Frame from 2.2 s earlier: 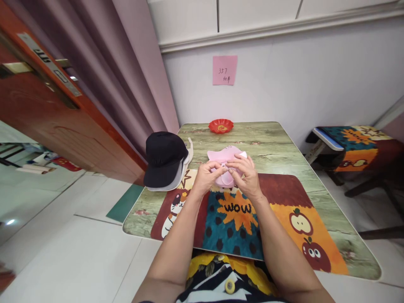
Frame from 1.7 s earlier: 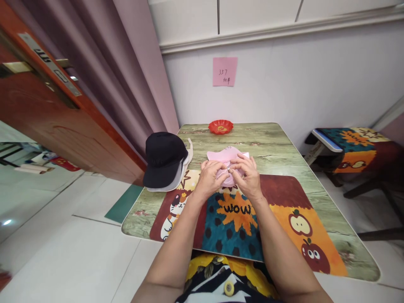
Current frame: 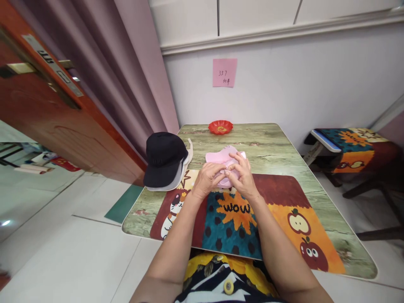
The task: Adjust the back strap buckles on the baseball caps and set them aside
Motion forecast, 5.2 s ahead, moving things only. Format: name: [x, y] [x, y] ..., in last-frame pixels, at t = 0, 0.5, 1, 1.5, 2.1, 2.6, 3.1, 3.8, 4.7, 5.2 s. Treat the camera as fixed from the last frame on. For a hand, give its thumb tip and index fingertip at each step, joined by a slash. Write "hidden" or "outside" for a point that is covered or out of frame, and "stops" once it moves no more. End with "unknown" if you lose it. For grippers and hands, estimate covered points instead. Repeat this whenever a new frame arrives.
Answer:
pink baseball cap: [225, 164] [225, 164] [227, 166] [230, 167] [227, 167] [220, 178] [215, 203] [232, 209] [158, 158] [165, 155]
left hand: [227, 175]/[227, 170] [228, 175]/[230, 169] [229, 175]/[229, 167] [217, 168]/[214, 161] [212, 177]/[204, 159] [185, 167]/[185, 163] [164, 175]/[196, 166] [203, 202]/[212, 200] [144, 164]/[143, 161] unknown
right hand: [227, 172]/[228, 173] [228, 172]/[230, 174] [240, 166]/[231, 159] [252, 160]/[245, 162] [251, 173]/[245, 160] [248, 171]/[252, 169] [233, 179]/[236, 175] [252, 180]/[240, 175] [239, 188]/[234, 186] [234, 189]/[230, 188]

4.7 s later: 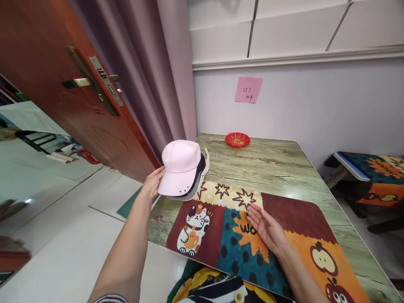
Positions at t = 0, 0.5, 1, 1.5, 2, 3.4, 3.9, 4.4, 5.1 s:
pink baseball cap: [181, 167] [186, 163] [192, 160] [192, 156] [190, 159] stops
right hand: [260, 209]/[254, 205] [255, 210]/[250, 207] [248, 204]/[242, 204] [252, 198]/[248, 199] [250, 200]/[247, 203] unknown

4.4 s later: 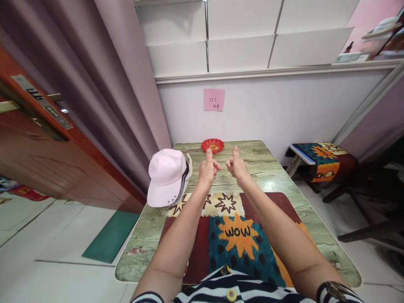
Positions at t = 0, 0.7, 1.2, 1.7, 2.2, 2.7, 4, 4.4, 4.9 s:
pink baseball cap: [166, 177] [166, 177] [166, 177] [168, 177] [168, 175] [220, 155] [219, 178] [220, 173] [222, 173]
left hand: [209, 150]/[220, 169] [220, 207]/[219, 213] [195, 198]/[193, 201] [161, 204]/[161, 208] [157, 196]/[156, 198] [211, 185]/[206, 185] [200, 176]/[212, 173] [205, 175]/[207, 175] [214, 171]/[218, 164]
right hand: [233, 151]/[228, 168] [220, 196]/[223, 206] [222, 197]/[225, 206] [222, 198]/[224, 206] [222, 198]/[223, 206] [233, 186]/[229, 186] [240, 170]/[229, 175] [234, 171]/[231, 168] [224, 187]/[221, 178]

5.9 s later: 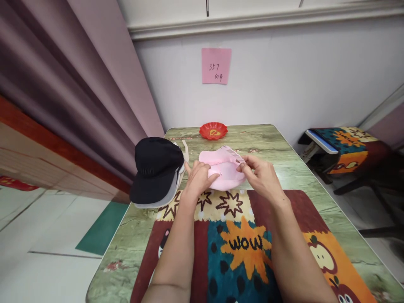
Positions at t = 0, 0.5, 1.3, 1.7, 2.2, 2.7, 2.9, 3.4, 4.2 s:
left hand: [216, 174]/[213, 173] [216, 163]/[218, 161] [232, 168]/[231, 161] [230, 167]/[229, 162] [224, 164]/[222, 157] [228, 165]/[226, 159] [229, 166]/[227, 158] stops
right hand: [242, 165]/[238, 168] [235, 161]/[234, 165] [233, 161]/[234, 170] [233, 161]/[232, 171] [244, 157]/[243, 164] [236, 159]/[235, 167] [235, 159]/[235, 168] [235, 160]/[235, 169] [233, 163]/[232, 171]

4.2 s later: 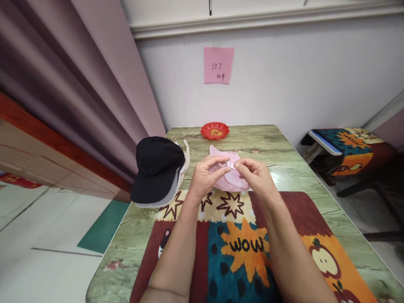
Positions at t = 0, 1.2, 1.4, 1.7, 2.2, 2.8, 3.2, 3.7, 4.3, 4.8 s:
left hand: [231, 169]/[230, 161] [232, 170]/[231, 162] [232, 170]/[231, 163] [234, 171]/[233, 163] [231, 170]/[231, 164] [232, 168]/[228, 169] [226, 166]/[225, 170] [216, 163]/[214, 168] [228, 167]/[220, 169] [222, 160]/[227, 164]
right hand: [235, 164]/[234, 171] [232, 165]/[231, 168] [233, 165]/[233, 169] [234, 165]/[233, 169] [232, 164]/[232, 171] [232, 164]/[231, 168] [227, 170]/[223, 161] [226, 171]/[224, 163] [227, 174]/[223, 161] [231, 168]/[230, 170]

